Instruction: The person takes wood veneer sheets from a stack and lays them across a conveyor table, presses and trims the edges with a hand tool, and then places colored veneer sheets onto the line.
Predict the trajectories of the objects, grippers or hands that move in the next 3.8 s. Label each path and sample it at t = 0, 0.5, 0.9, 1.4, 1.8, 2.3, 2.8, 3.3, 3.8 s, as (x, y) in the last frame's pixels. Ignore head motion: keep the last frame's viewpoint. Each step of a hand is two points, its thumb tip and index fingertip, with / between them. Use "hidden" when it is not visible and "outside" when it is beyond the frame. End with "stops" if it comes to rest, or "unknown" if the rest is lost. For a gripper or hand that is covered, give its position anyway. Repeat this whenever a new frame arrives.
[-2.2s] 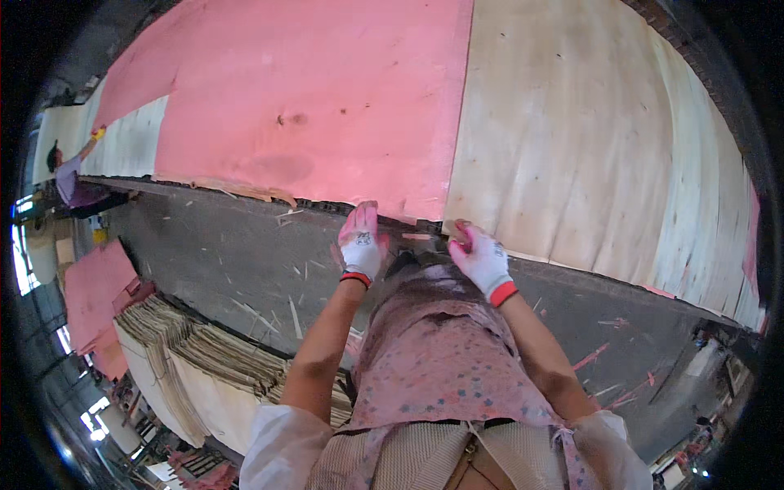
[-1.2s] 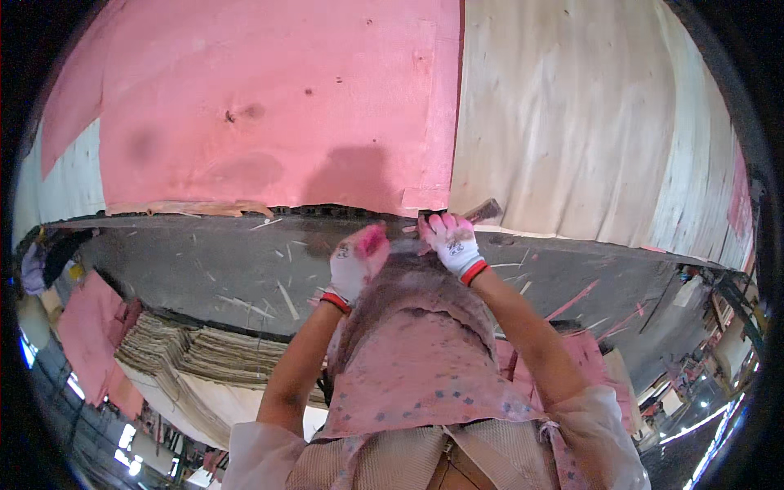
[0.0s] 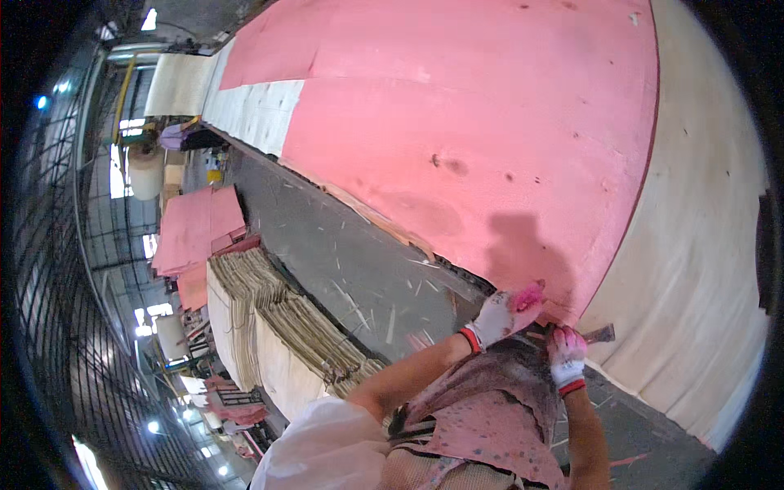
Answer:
metal scraper knife: (586, 336) (583, 332) (589, 347) (577, 368) (586, 358) (561, 357) (488, 393) (459, 417) (452, 406)
left hand: (535, 306)/(535, 295) (527, 321)/(529, 312) (513, 333)/(510, 317) (521, 365)/(530, 338) (524, 347)/(524, 337) (489, 329)/(490, 317) (461, 283)/(470, 269) (460, 350)/(469, 338) (462, 374)/(470, 363)
right hand: (551, 344)/(555, 331) (551, 343)/(556, 334) (574, 347)/(580, 336) (566, 361)/(570, 355) (567, 354)/(575, 344) (549, 355)/(557, 344) (482, 389)/(492, 388) (455, 417)/(464, 414) (466, 406)/(466, 403)

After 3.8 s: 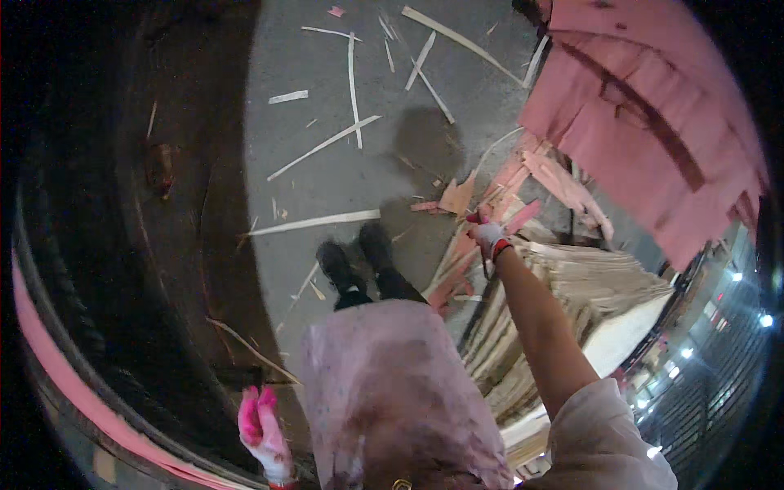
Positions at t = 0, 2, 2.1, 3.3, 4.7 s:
bunch of veneer scraps: (458, 197) outside hidden hidden hidden
left hand: (265, 403)/(252, 387) outside unknown

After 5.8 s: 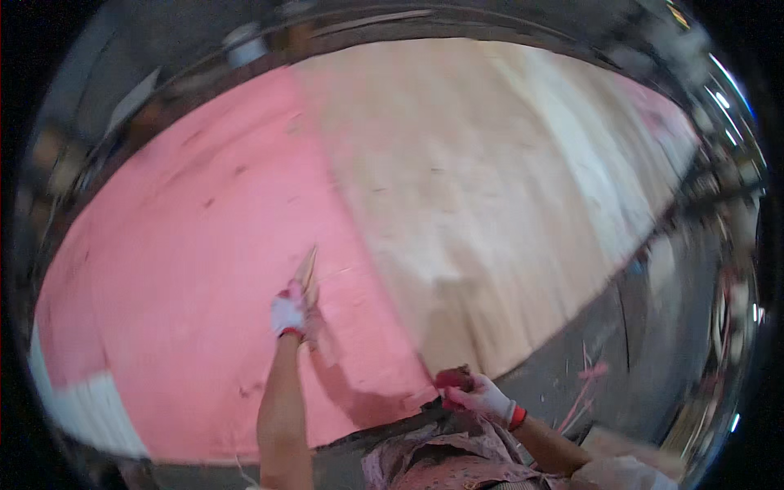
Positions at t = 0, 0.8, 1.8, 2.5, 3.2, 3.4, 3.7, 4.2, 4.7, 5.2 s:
metal scraper knife: (453, 379) (571, 432) (521, 402) (533, 385) (540, 371) (539, 357) (538, 351) (533, 341) (417, 376) (480, 399)
bunch of veneer scraps: (310, 298) hidden (359, 421) stops
tan veneer sheet: (453, 196) (451, 207) (391, 340) (380, 416) (380, 416) (380, 416) (380, 416) (380, 416) (279, 400) (310, 393)
pale cream veneer sheet: (582, 153) (582, 153) (582, 153) (578, 275) (580, 271) (574, 262) (571, 264) (539, 273) (512, 267) (512, 267)
left hand: (296, 281)/(298, 303) (431, 366)/(397, 345) outside (469, 363)/(475, 363) (465, 373)/(463, 374) (463, 363)/(456, 366) (469, 367)/(463, 376) (398, 424)/(397, 419) (310, 467)/(320, 467) (306, 471)/(314, 466)
right hand: (451, 391)/(441, 380) (564, 438)/(576, 427) (525, 382)/(512, 375) (543, 353)/(537, 352) (549, 346)/(548, 339) (545, 340)/(543, 332) (534, 341)/(536, 334) (527, 353)/(533, 347) (406, 392)/(417, 376) (462, 398)/(461, 393)

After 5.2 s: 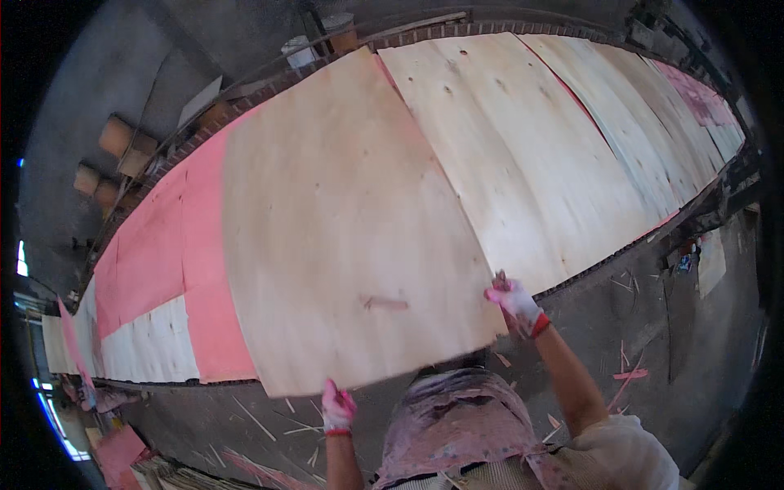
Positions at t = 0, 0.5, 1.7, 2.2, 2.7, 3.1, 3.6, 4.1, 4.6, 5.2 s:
metal scraper knife: (505, 300) (489, 267) (446, 323) (433, 426) hidden hidden hidden hidden hidden (717, 139)
tan veneer sheet: (349, 227) (333, 214) (313, 214) stops
pink veneer sheet with dark knots: hidden hidden outside outside outside outside outside (536, 388) (693, 61) (679, 84)
left hand: (325, 380)/(335, 377) (323, 360)/(328, 363) (501, 489)/(507, 482) outside outside outside outside outside (718, 272)/(700, 248) (671, 127)/(658, 121)
right hand: (487, 294)/(487, 293) (475, 274)/(478, 271) (412, 346)/(416, 333) (442, 431)/(444, 423) outside outside outside (668, 467)/(667, 464) unknown

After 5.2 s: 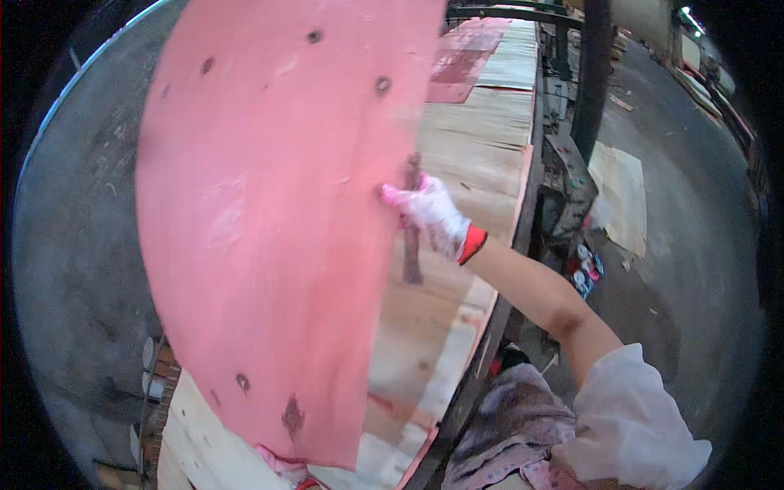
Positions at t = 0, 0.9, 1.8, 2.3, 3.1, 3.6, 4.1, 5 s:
metal scraper knife: (412, 224) (453, 185) (445, 188) (446, 215) outside outside outside hidden
pink veneer sheet with dark knots: (282, 214) (380, 184) (365, 191) (337, 182) stops
left hand: (260, 448)/(264, 425) (319, 289)/(324, 293) (335, 271)/(322, 273) (488, 445)/(492, 443) outside/(604, 489) outside unknown
right hand: (386, 178)/(389, 168) (446, 167)/(446, 167) (439, 167)/(440, 171) (419, 209)/(423, 217) outside outside outside unknown

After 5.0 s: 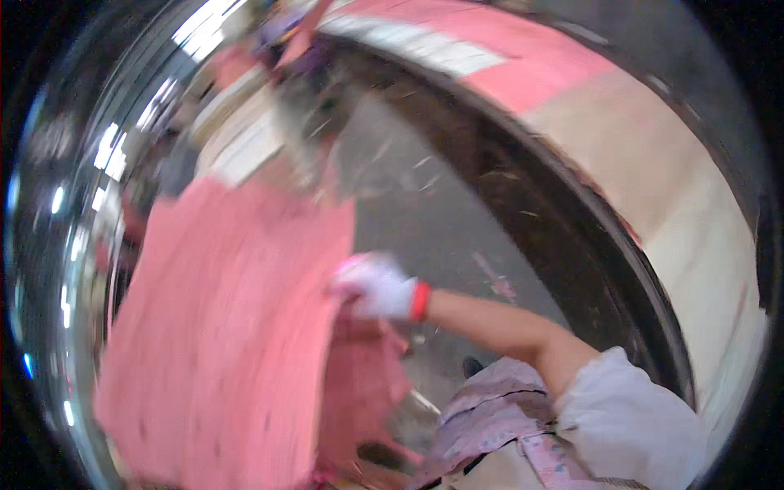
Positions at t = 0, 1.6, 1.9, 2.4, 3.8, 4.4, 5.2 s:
metal scraper knife: hidden (727, 371) (715, 392) hidden (726, 394) stops
pink speckled veneer sheet: (220, 337) (748, 295) (741, 325) (741, 335) (748, 320) (745, 328) (744, 295)
left hand: (279, 480)/(288, 455) (721, 224)/(725, 235) (719, 251)/(719, 258) (696, 285)/(695, 292) (721, 314)/(716, 319) (724, 311)/(717, 315) (723, 316)/(715, 326)
right hand: (340, 318)/(325, 307) (736, 374)/(735, 374) (723, 387)/(722, 387) unknown

